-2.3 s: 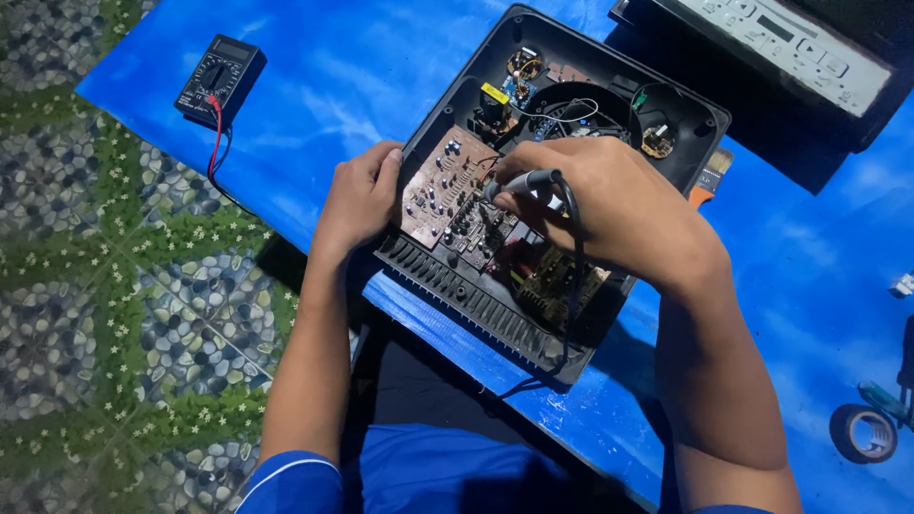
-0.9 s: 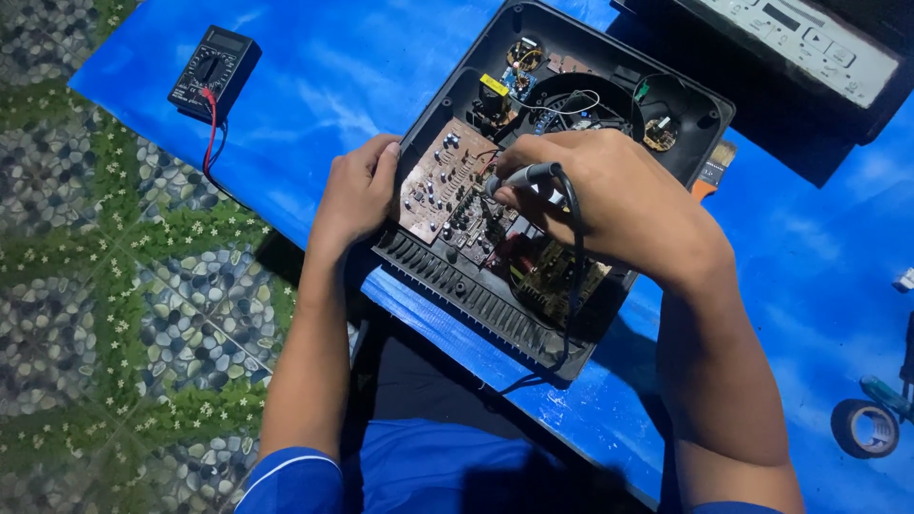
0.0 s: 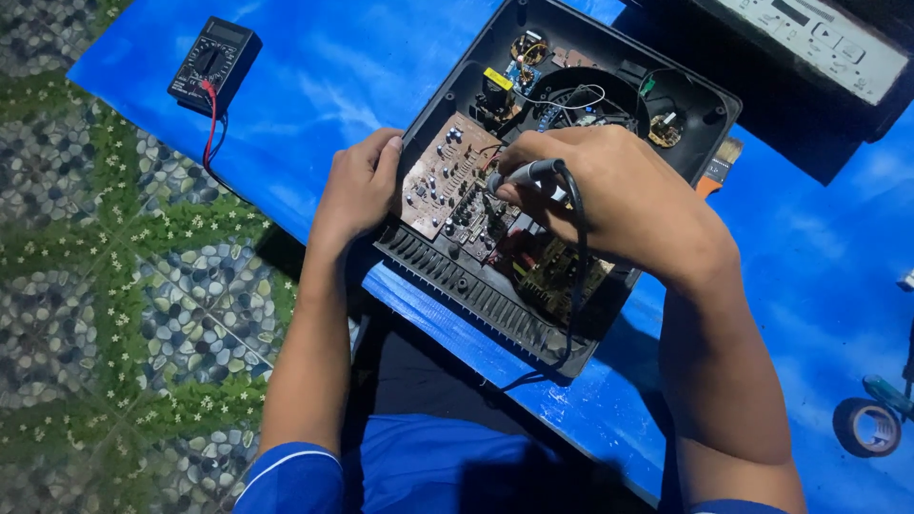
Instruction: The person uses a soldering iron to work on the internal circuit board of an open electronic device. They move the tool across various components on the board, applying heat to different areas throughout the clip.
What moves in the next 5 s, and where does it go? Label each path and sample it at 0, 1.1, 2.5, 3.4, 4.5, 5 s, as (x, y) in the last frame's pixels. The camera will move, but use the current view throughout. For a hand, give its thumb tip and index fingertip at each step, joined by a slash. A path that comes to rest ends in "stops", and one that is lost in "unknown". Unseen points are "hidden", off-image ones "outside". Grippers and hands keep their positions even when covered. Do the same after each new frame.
grey soldering iron with black cord: (520, 176) (521, 178) (526, 196) (517, 244) stops
right hand: (509, 198)/(512, 171) (510, 200)/(513, 175) (511, 221)/(515, 194) (505, 271)/(517, 241) stops

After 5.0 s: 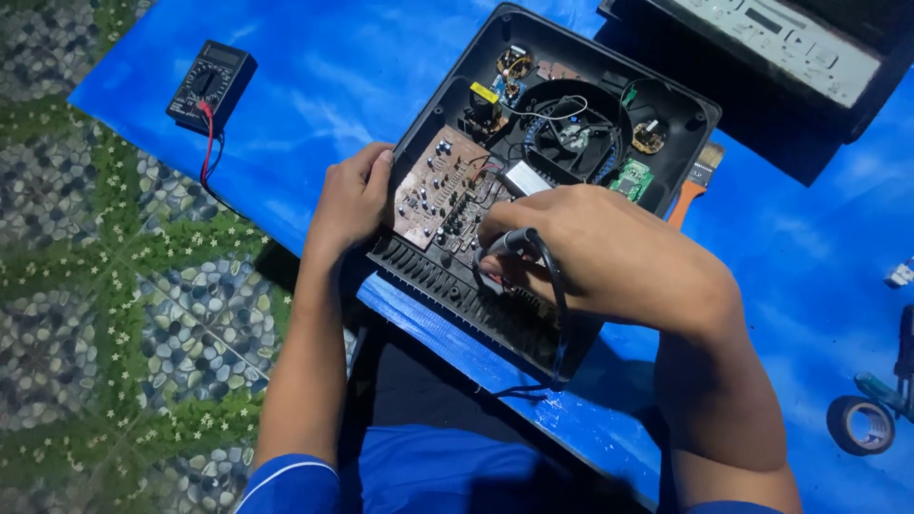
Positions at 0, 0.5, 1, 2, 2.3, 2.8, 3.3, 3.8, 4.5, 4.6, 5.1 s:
left hand: (382, 159)/(396, 152) (382, 156)/(391, 146) (382, 154)/(399, 145) (380, 143)/(398, 134) (381, 139)/(399, 130) (379, 139)/(397, 131) stops
right hand: (494, 278)/(504, 251) (493, 271)/(506, 250) (499, 258)/(486, 232) (497, 251)/(487, 230) (499, 253)/(486, 226) (500, 257)/(483, 226) (495, 259)/(480, 230) stops

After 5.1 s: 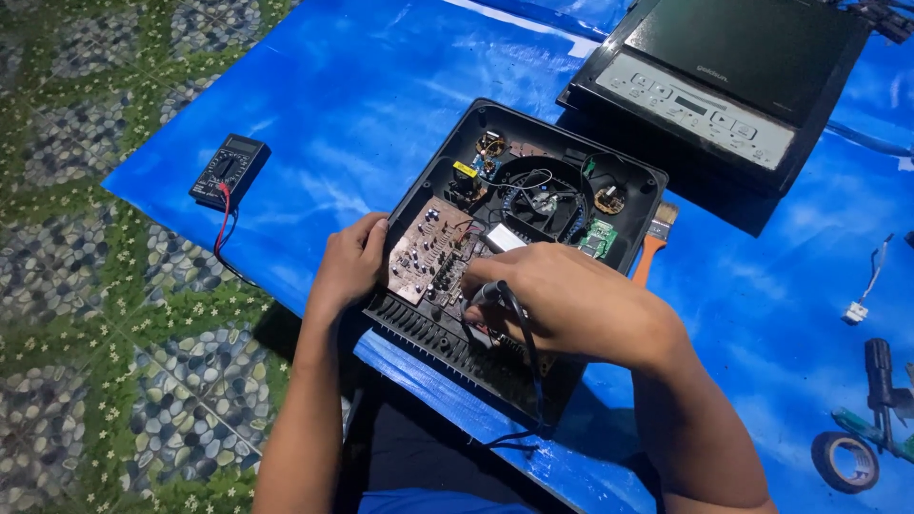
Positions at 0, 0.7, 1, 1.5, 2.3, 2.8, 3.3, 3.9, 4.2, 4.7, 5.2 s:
grey soldering iron with black cord: (486, 294) (485, 296) (485, 296) (487, 299) (527, 288) (549, 281) (592, 301) (577, 330) (568, 329) stops
left hand: (380, 225)/(395, 219) (378, 226)/(395, 220) (380, 226)/(394, 220) (379, 228)/(397, 222) (386, 240)/(394, 231) (389, 246)/(399, 238) (391, 247)/(401, 241) (392, 251)/(403, 246) stops
right hand: (481, 314)/(469, 293) (482, 317)/(470, 293) (485, 319)/(472, 295) (488, 320)/(468, 291) (519, 313)/(519, 289) (538, 309)/(550, 291) (580, 324)/(579, 294) (582, 363)/(565, 337) (567, 352)/(564, 331) (578, 355)/(569, 329) (575, 351)/(562, 333)

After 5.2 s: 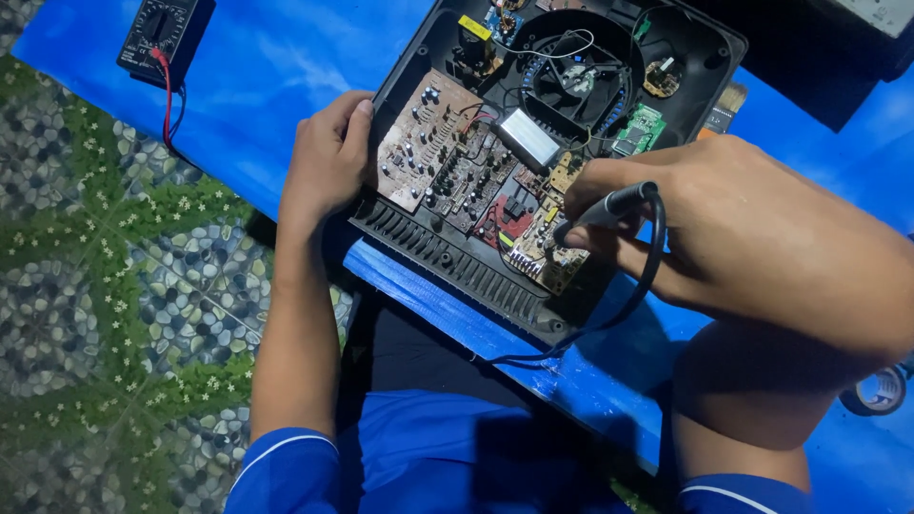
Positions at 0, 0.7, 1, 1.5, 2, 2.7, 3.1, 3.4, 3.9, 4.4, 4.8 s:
grey soldering iron with black cord: (597, 214) (597, 214) (595, 212) (593, 213) (593, 203) (596, 193) (605, 182) (605, 179) (607, 184) (614, 184) (615, 182)
left hand: (363, 107)/(378, 100) (361, 108)/(374, 99) (360, 105)/(375, 100) (359, 107)/(375, 99) (358, 105)/(369, 92) (357, 102)/(370, 89) stops
right hand: (609, 243)/(594, 218) (600, 243)/(598, 218) (599, 243)/(592, 215) (615, 245)/(587, 217) (588, 237)/(581, 214) (594, 231)/(579, 210) (620, 221)/(586, 202) (612, 221)/(599, 207) (604, 225)/(590, 214) (616, 229)/(594, 215) (622, 224)/(593, 207)

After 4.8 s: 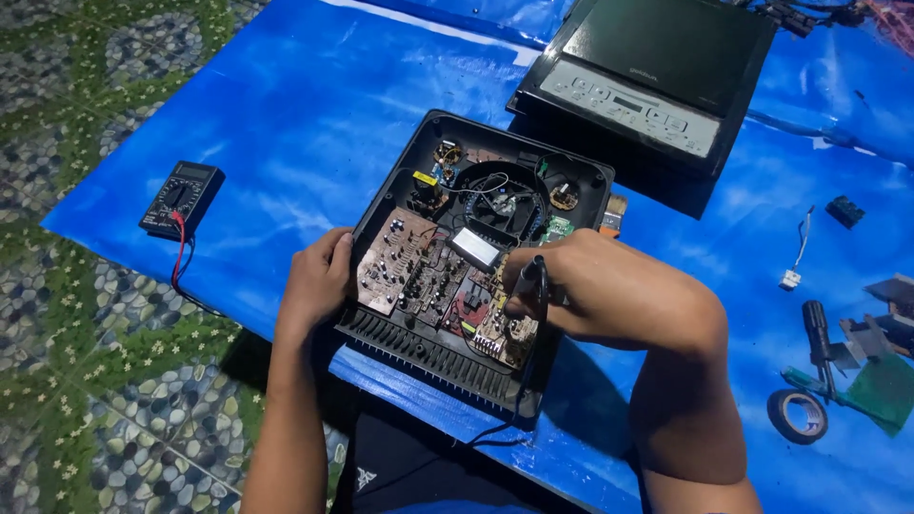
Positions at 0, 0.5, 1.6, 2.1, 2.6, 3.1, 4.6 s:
grey soldering iron with black cord: (528, 281) (526, 289) (523, 293) (522, 289) (501, 281) (509, 282) (512, 276)
left hand: (345, 241)/(355, 231) (347, 250)/(356, 242) (347, 250)/(357, 244) (345, 253)/(355, 246) stops
right hand: (538, 309)/(518, 299) (518, 312)/(517, 295) (529, 316)/(517, 296) (527, 317)/(515, 292) (525, 298)/(516, 271) (527, 306)/(520, 280) (530, 297)/(506, 265)

